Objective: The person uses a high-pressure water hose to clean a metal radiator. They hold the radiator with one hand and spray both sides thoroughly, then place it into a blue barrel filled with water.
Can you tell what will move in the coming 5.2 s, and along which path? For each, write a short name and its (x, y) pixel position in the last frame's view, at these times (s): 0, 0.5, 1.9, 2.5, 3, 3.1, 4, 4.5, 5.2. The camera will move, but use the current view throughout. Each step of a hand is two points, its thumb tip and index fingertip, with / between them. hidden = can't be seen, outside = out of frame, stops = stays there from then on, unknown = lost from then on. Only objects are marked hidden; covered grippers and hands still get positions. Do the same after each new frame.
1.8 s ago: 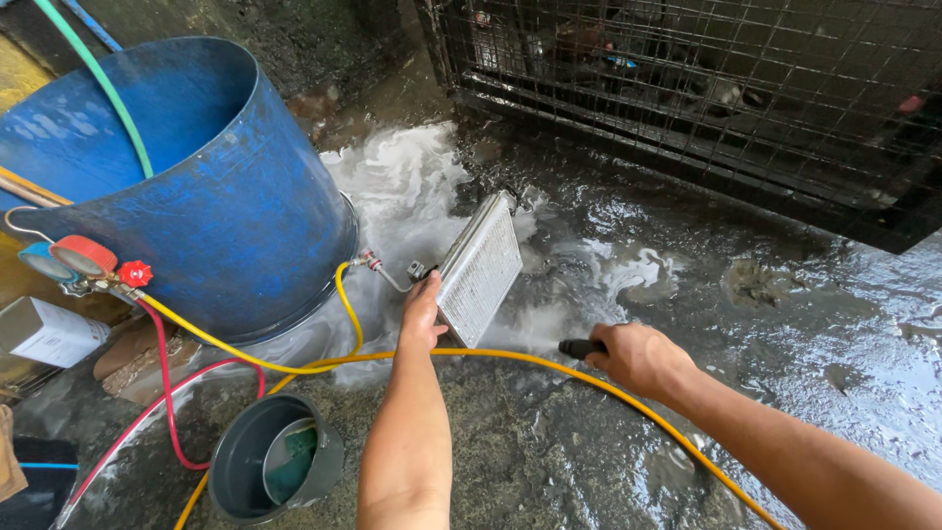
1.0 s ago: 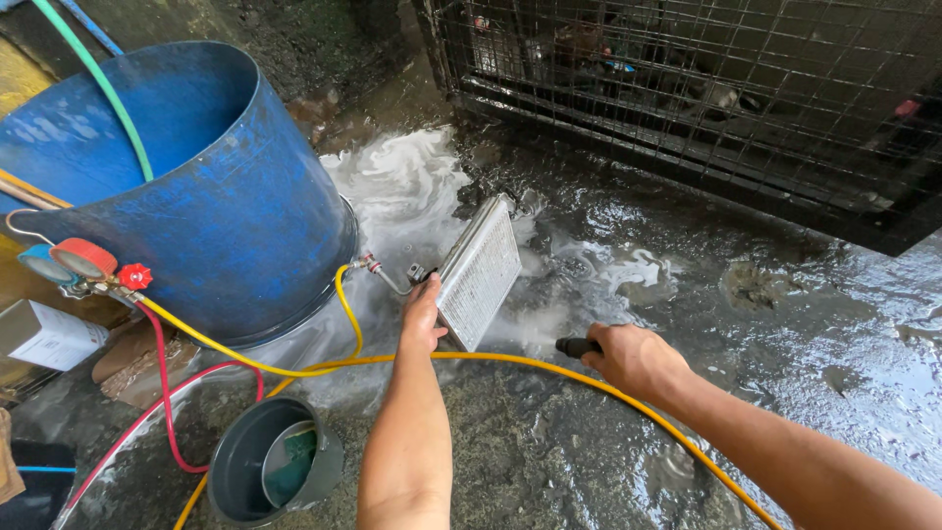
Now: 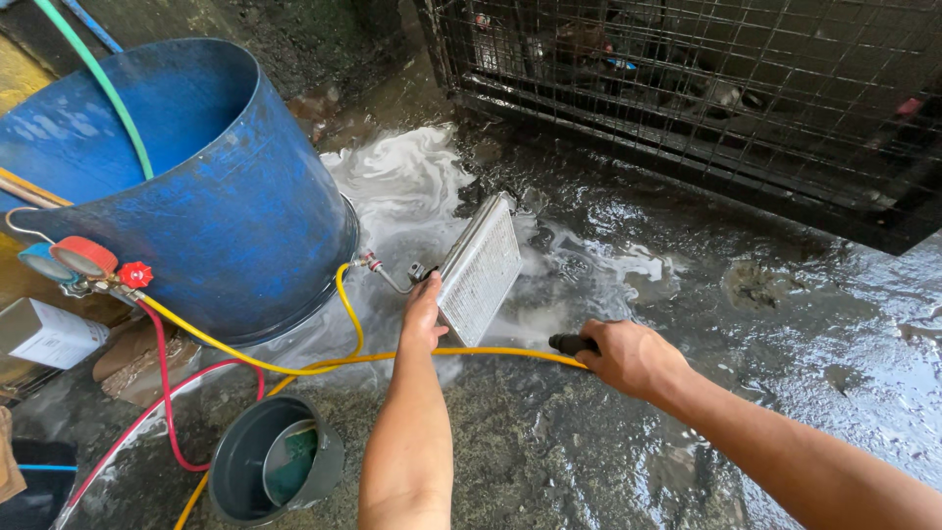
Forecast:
black spray nozzle with yellow hose: (573, 344) (569, 329) (561, 328) (555, 333) (563, 317) (566, 314) (605, 276) stops
right hand: (580, 354)/(587, 345) (581, 341)/(586, 322) (579, 342)/(580, 323) (570, 347)/(573, 324) (579, 330)/(586, 313) (580, 326)/(588, 309) (615, 291)/(626, 276) stops

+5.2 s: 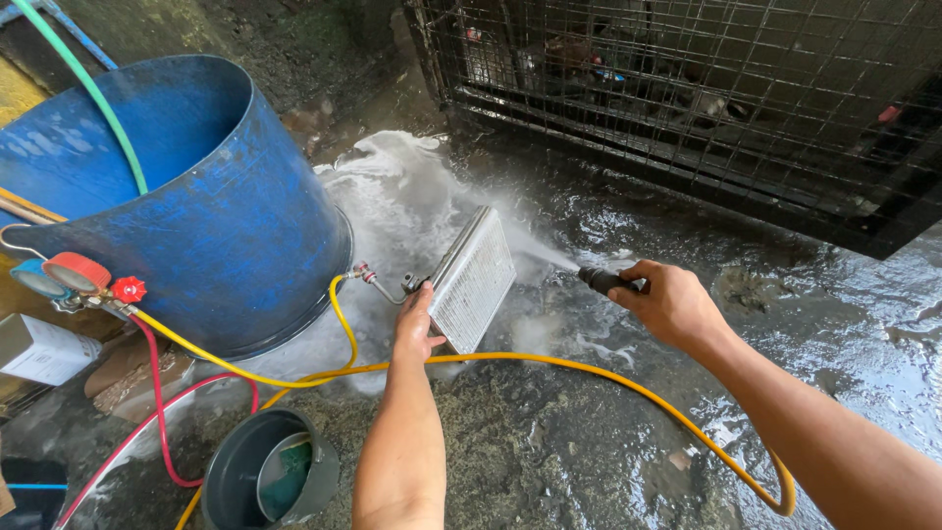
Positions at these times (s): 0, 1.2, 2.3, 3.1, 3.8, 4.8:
black spray nozzle with yellow hose: (602, 281) (554, 329) (564, 350) (605, 320) (604, 326) (605, 305)
right hand: (614, 295)/(626, 281) (568, 341)/(573, 318) (574, 361)/(579, 345) (617, 333)/(623, 319) (612, 337)/(623, 324) (614, 318)/(625, 301)

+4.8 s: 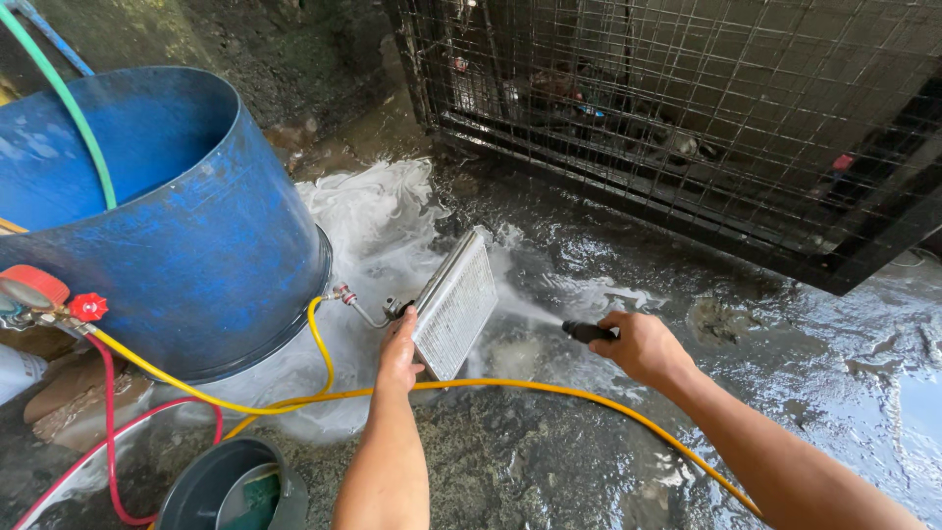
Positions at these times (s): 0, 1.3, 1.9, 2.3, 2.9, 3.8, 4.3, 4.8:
black spray nozzle with yellow hose: (586, 333) (574, 325) (537, 360) (535, 366) (536, 373) (576, 348) (590, 340) (585, 317)
left hand: (410, 308)/(412, 314) (411, 306)/(412, 309) (419, 301)/(412, 309) (420, 301)/(413, 309) (422, 300)/(428, 310) (418, 301)/(433, 322) stops
right hand: (594, 346)/(605, 329) (584, 342)/(593, 323) (551, 381)/(554, 353) (549, 385)/(553, 361) (550, 390)/(552, 364) (582, 362)/(590, 343) (594, 352)/(605, 337) (590, 334)/(604, 315)

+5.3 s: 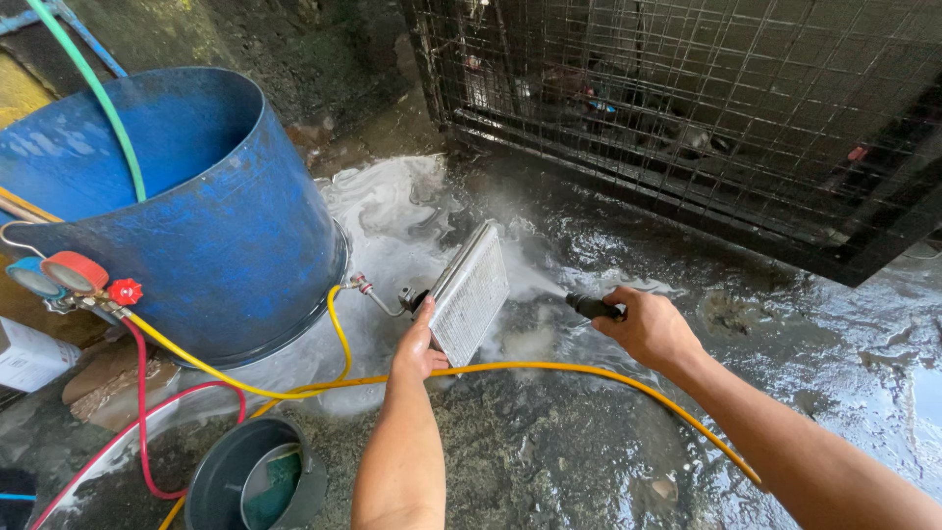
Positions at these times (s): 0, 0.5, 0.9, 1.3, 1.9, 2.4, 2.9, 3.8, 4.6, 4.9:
black spray nozzle with yellow hose: (590, 308) (542, 355) (578, 304) (593, 216) (528, 210) (505, 238) (485, 245) (489, 240) (487, 279) (500, 346)
left hand: (427, 298)/(441, 318) (428, 295)/(445, 308) (429, 295)/(437, 299) (433, 290)/(433, 292) (434, 288)/(431, 292) (438, 287)/(436, 290) (438, 286)/(435, 288) (435, 284)/(433, 286) (433, 284)/(433, 288) (433, 286)/(445, 298)
right hand: (599, 325)/(610, 309) (560, 368)/(560, 343) (584, 318)/(593, 293) (596, 226)/(612, 211) (530, 219)/(561, 203) (505, 248)/(538, 223) (487, 257)/(517, 230) (491, 254)/(521, 227) (495, 292)/(523, 278) (516, 364)/(522, 346)

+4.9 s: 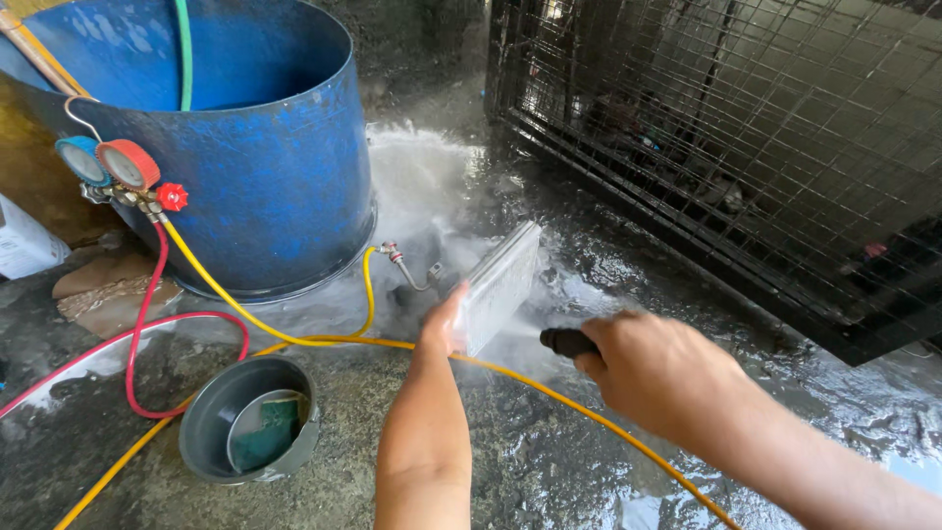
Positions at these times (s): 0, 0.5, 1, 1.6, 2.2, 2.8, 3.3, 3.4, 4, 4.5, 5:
black spray nozzle with yellow hose: (567, 343) (559, 393) (555, 403) (554, 414) (575, 386) (576, 372) (573, 367) (574, 372) (570, 411) (566, 378) (568, 366)
left hand: (466, 282)/(470, 298) (466, 287)/(458, 303) (469, 290)/(449, 310) (477, 292)/(459, 305) (497, 283)/(468, 296) (501, 280)/(471, 301) (500, 278)/(474, 293) (500, 278)/(473, 294) (503, 279)/(473, 298) (500, 268)/(474, 293) (473, 258)/(466, 278)
right hand: (583, 363)/(585, 349) (575, 423)/(580, 385) (575, 430)/(580, 405) (575, 442)/(579, 422) (590, 417)/(590, 379) (596, 402)/(592, 367) (592, 398)/(586, 361) (594, 403)/(586, 368) (584, 436)/(583, 418) (584, 401)/(577, 370) (584, 394)/(580, 360)

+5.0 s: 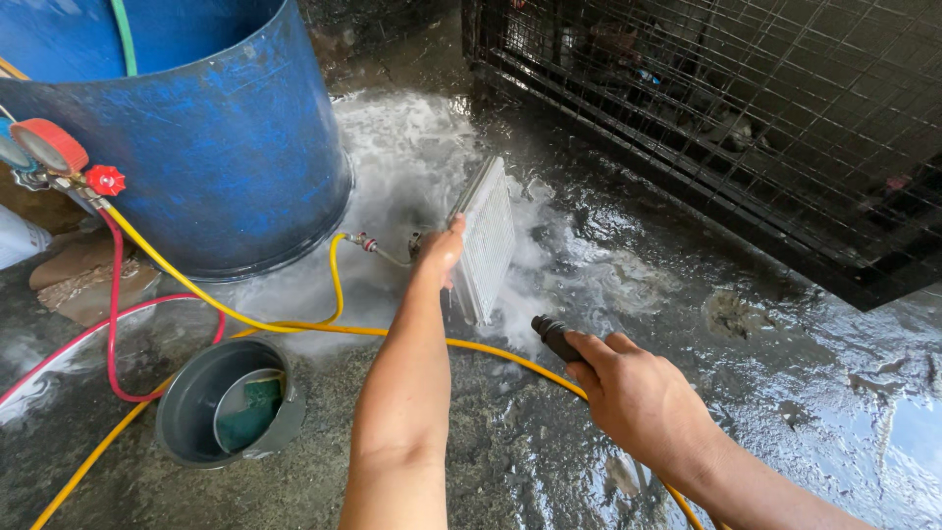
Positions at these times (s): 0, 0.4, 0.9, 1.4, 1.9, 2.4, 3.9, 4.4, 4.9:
black spray nozzle with yellow hose: (555, 337) (554, 355) (557, 375) (568, 337) (581, 344) (583, 348) (582, 334) (587, 331) (590, 326)
left hand: (459, 213)/(453, 234) (457, 214)/(451, 236) (456, 219)/(449, 239) (453, 235)/(442, 249) (452, 242)/(439, 250) (451, 242)/(440, 252) (447, 246)/(424, 249) stops
right hand: (571, 368)/(569, 329) (568, 380)/(564, 348) (570, 398)/(569, 377) (583, 372)/(584, 331) (601, 366)/(594, 337) (593, 365)/(588, 338) (601, 355)/(595, 321) (600, 350)/(598, 320) (605, 349)/(604, 324)

